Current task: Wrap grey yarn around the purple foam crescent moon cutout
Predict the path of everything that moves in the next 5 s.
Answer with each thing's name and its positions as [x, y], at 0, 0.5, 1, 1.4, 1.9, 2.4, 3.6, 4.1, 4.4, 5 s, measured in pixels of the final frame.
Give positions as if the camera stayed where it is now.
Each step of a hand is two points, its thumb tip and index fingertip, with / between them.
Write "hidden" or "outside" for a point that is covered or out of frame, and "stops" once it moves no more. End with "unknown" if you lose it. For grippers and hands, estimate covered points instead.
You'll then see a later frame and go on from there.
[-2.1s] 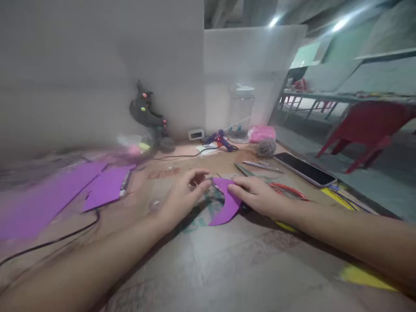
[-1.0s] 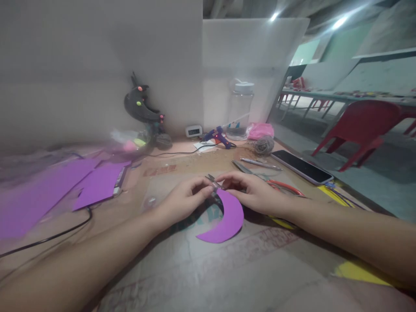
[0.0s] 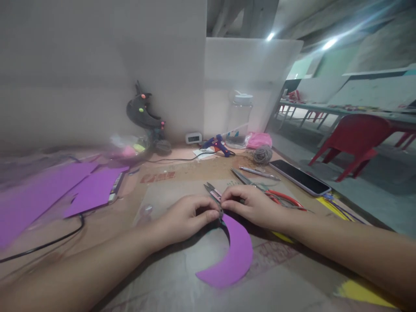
purple foam crescent moon: [239, 257] [238, 236] [226, 220] [225, 227] [229, 235] [232, 246] [230, 221] [230, 223] stops
left hand: [219, 213]/[219, 221] [216, 201]/[216, 210] [209, 189]/[209, 197] [212, 192]/[211, 201] [215, 196]/[213, 206] [218, 204]/[217, 212] [210, 196]/[215, 177] [208, 189]/[210, 197] [210, 195]/[219, 187] [212, 193]/[209, 200]
right hand: [221, 204]/[222, 209] [225, 188]/[221, 188] [222, 201]/[233, 210] [222, 202]/[228, 211] [222, 199]/[214, 187] [221, 201]/[226, 205] [222, 199]/[231, 208] [222, 201]/[228, 210] [222, 205]/[231, 212] [223, 200]/[227, 208]

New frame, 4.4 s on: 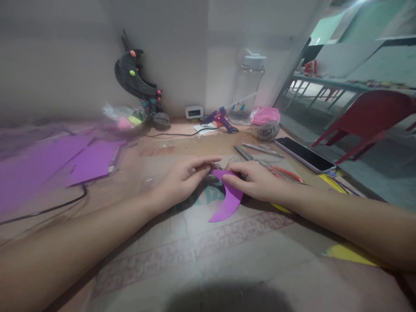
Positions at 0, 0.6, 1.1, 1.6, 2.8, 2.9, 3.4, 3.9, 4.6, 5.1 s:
purple foam crescent moon: [231, 198] [230, 197] [232, 207] [234, 218] [230, 202] [230, 203] [228, 203] [224, 199] [229, 205] [227, 225]
left hand: [211, 168]/[221, 161] [214, 166]/[210, 173] [217, 173]/[213, 181] [219, 182]/[217, 188] [214, 172]/[217, 172] [215, 174]/[219, 168] [217, 174]/[218, 173] [218, 175]/[218, 173] [219, 175]/[217, 179] [222, 189]/[222, 191]
right hand: [223, 178]/[232, 185] [225, 173]/[228, 181] [224, 177]/[218, 171] [223, 177]/[222, 182] [222, 176]/[228, 183] [222, 177]/[229, 184] [221, 178]/[229, 185] [225, 180]/[233, 182] [222, 184]/[221, 185] [222, 176]/[217, 174]

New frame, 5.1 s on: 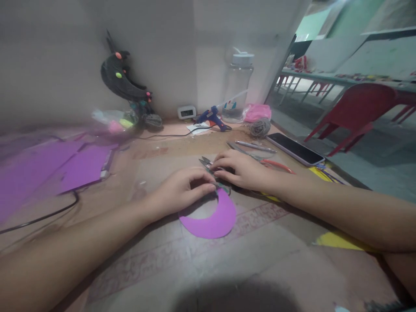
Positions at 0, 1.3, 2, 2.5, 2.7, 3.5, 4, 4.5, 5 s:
purple foam crescent moon: [221, 222] [218, 204] [217, 206] [216, 207] [210, 211] [207, 213] stops
left hand: [215, 187]/[216, 189] [209, 175]/[209, 175] [209, 175]/[210, 177] [206, 173]/[209, 177] [205, 173]/[206, 180] [205, 175]/[204, 182] stops
right hand: [215, 175]/[211, 173] [221, 171]/[211, 160] [219, 175]/[210, 168] [222, 170]/[212, 163] [220, 176]/[211, 170] stops

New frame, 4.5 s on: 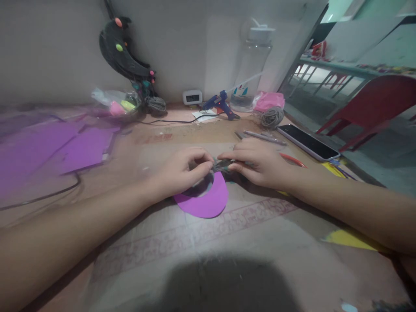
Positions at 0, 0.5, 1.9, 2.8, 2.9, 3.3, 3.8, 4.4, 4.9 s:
purple foam crescent moon: [213, 203] [214, 205] [213, 205] [213, 202] [213, 201] [214, 198] [213, 194] stops
right hand: [229, 168]/[220, 160] [229, 168]/[219, 161] [227, 171]/[218, 164] [230, 162]/[220, 157] [230, 163]/[220, 158] [228, 166]/[218, 161] [229, 164]/[221, 158] [230, 159]/[222, 152] [230, 159]/[221, 154]

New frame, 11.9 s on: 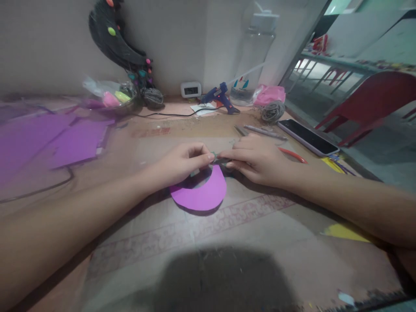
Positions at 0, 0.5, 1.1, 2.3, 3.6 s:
small green-handled pliers: [224, 162] [223, 161] [223, 162] [223, 162] [232, 163]
right hand: [228, 164]/[219, 159] [228, 164]/[219, 158] [227, 165]/[219, 158] [227, 165]/[219, 160] [221, 170]/[226, 176]

